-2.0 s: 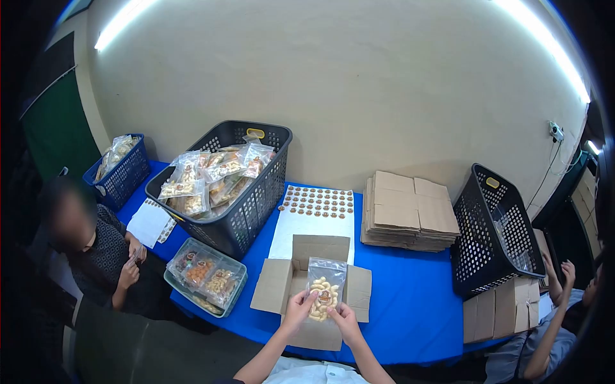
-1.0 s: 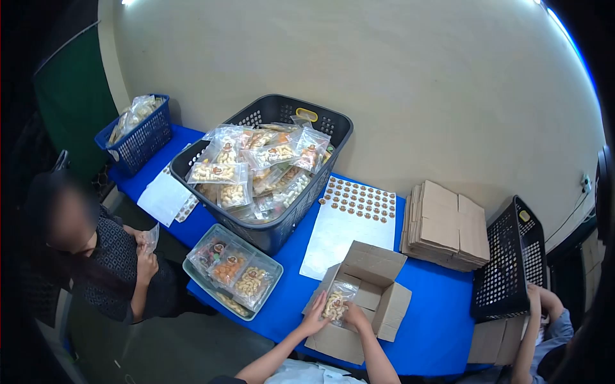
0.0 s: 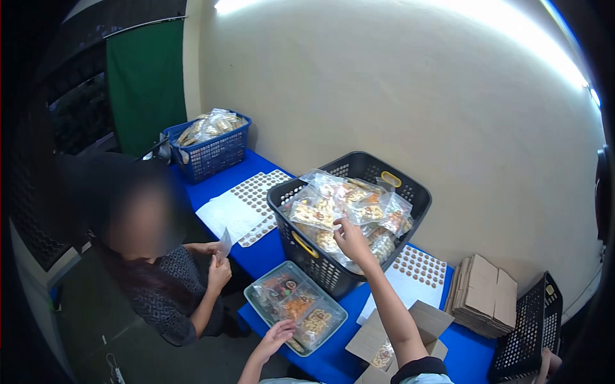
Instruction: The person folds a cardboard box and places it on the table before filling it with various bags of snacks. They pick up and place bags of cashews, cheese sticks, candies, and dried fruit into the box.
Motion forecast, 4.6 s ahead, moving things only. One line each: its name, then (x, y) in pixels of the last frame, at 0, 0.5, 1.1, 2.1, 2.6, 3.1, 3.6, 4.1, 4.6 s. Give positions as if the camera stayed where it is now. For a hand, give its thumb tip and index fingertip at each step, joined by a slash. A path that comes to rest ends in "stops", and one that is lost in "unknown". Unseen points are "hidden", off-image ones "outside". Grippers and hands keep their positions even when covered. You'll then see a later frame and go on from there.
clear bag of orange cheese sticks: hidden hidden hidden hidden hidden (408, 268) (439, 342) (457, 357) (456, 361)
left hand: (292, 334)/(292, 322) (292, 328)/(292, 321) (335, 342)/(337, 337) (306, 330)/(307, 326) (307, 335)/(308, 329) (317, 332)/(320, 328) (425, 356)/(428, 337) (456, 359)/(453, 354) (452, 363)/(447, 362)
right hand: (336, 233)/(337, 221) (331, 250)/(340, 230) (342, 250)/(342, 245) (353, 232)/(352, 232) (360, 226)/(361, 226) (440, 287)/(444, 284) (450, 352)/(452, 349) (462, 359)/(463, 352) (466, 360)/(462, 358)

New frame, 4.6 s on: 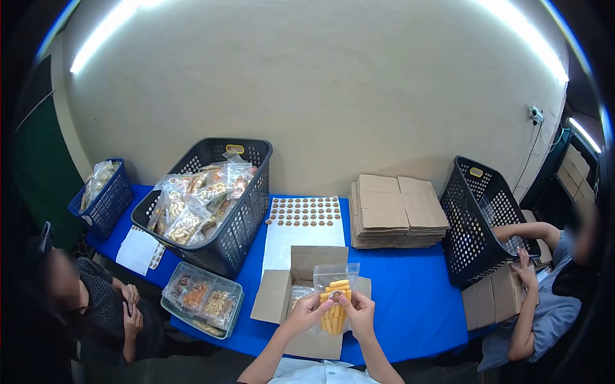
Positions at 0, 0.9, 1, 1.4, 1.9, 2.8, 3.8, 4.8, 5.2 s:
clear bag of orange cheese sticks: (335, 300) (342, 289) (339, 287) (336, 275) (344, 269) (343, 280) (342, 282) (332, 287) (338, 289)
left hand: (330, 303)/(330, 302) (339, 284)/(340, 282) (334, 281)/(336, 281) (332, 269)/(334, 266) (340, 265)/(341, 261) (338, 272)/(339, 271) (338, 280)/(336, 274) (326, 281)/(327, 277) (337, 290)/(334, 280)
right hand: (341, 296)/(339, 294) (350, 279)/(346, 281) (346, 278)/(343, 278) (339, 268)/(338, 266) (351, 258)/(346, 257) (349, 268)/(345, 271) (347, 273)/(344, 273) (335, 283)/(333, 278) (342, 281)/(339, 277)

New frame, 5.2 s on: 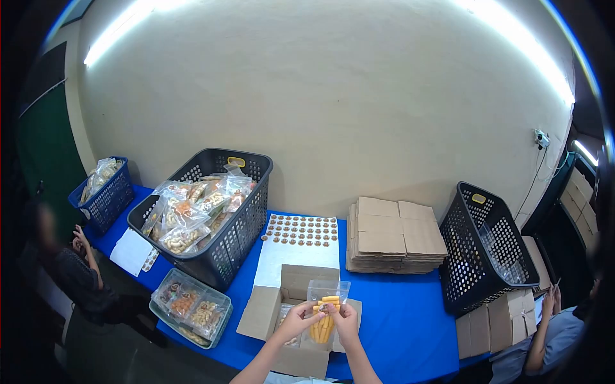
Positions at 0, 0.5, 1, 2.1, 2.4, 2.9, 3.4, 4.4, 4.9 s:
clear bag of orange cheese sticks: (325, 313) (326, 323) (309, 317) (271, 301) (277, 306) (290, 318) (287, 327) (257, 317) (296, 323)
left hand: (323, 314)/(322, 304) (323, 320)/(324, 311) (307, 302)/(306, 303) (261, 281)/(261, 287) (271, 286)/(270, 288) (281, 316)/(284, 309) (282, 319)/(286, 319) (255, 303)/(255, 303) (303, 329)/(297, 312)
right hand: (330, 305)/(327, 301) (340, 307)/(337, 306) (325, 312)/(323, 313) (277, 317)/(276, 315) (287, 316)/(285, 316) (282, 324)/(288, 316) (293, 319)/(300, 313) (269, 327)/(276, 328) (314, 335)/(307, 332)

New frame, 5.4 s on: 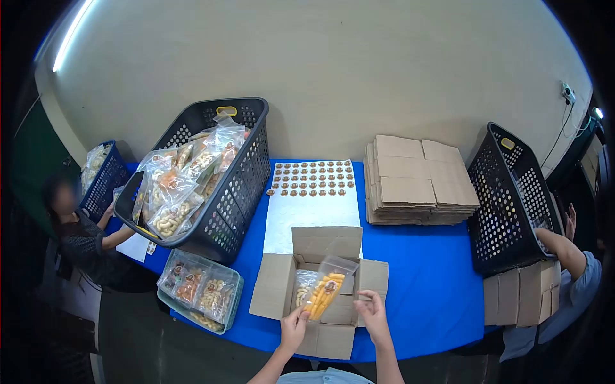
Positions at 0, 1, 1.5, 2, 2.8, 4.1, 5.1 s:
clear bag of colorful candies: hidden hidden hidden (139, 200) (139, 200) (150, 206) (348, 303)
left hand: (308, 314)/(307, 308) (317, 306)/(311, 288) (318, 305)/(314, 288) (281, 294)/(283, 283) (189, 250)/(180, 242) (192, 250)/(185, 241) (342, 316)/(346, 302)
right hand: (358, 303)/(360, 295) (331, 307)/(339, 295) (327, 309)/(334, 290) (328, 306)/(334, 292) (135, 201)/(138, 197) (146, 196)/(156, 181) (355, 315)/(360, 301)

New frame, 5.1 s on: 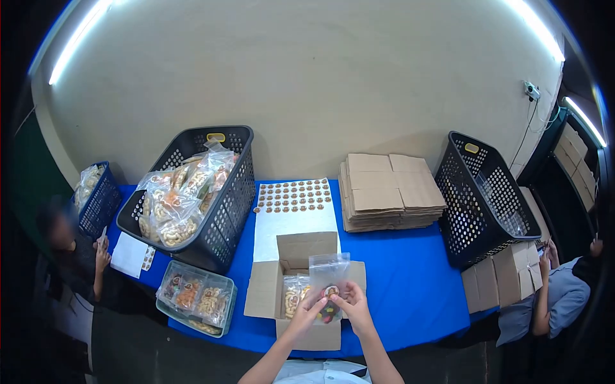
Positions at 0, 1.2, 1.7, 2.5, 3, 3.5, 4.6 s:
clear bag of colorful candies: (329, 288) (333, 289) (321, 282) (335, 275) (338, 286) (321, 291) (316, 291)
left hand: (324, 299)/(327, 289) (332, 289)/(332, 286) (315, 278)/(317, 281) (332, 284)/(331, 277) (333, 297)/(336, 289) (321, 297)/(322, 289) (313, 287)/(314, 290)
right hand: (335, 296)/(339, 285) (338, 286)/(338, 285) (325, 288)/(327, 280) (340, 275)/(340, 279) (341, 286)/(343, 288) (326, 280)/(323, 283) (320, 286)/(318, 288)

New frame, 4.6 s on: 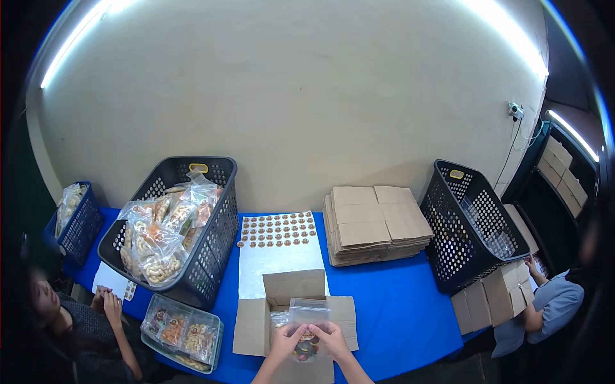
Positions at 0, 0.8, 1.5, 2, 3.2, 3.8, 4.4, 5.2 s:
clear bag of colorful candies: (307, 330) (296, 328) (292, 330) (288, 328) (280, 340) (254, 349) (247, 347) (278, 332)
left hand: (304, 327)/(305, 329) (293, 332)/(295, 328) (287, 328)/(289, 329) (280, 327)/(284, 330) (277, 334)/(276, 334) (251, 340)/(251, 343) (238, 331)/(239, 336) (280, 349)/(273, 338)
right hand: (312, 326)/(309, 328) (303, 325)/(299, 324) (295, 330)/(294, 327) (289, 337)/(288, 329) (283, 340)/(285, 331) (256, 349)/(258, 346) (259, 358)/(267, 360) (274, 344)/(276, 344)

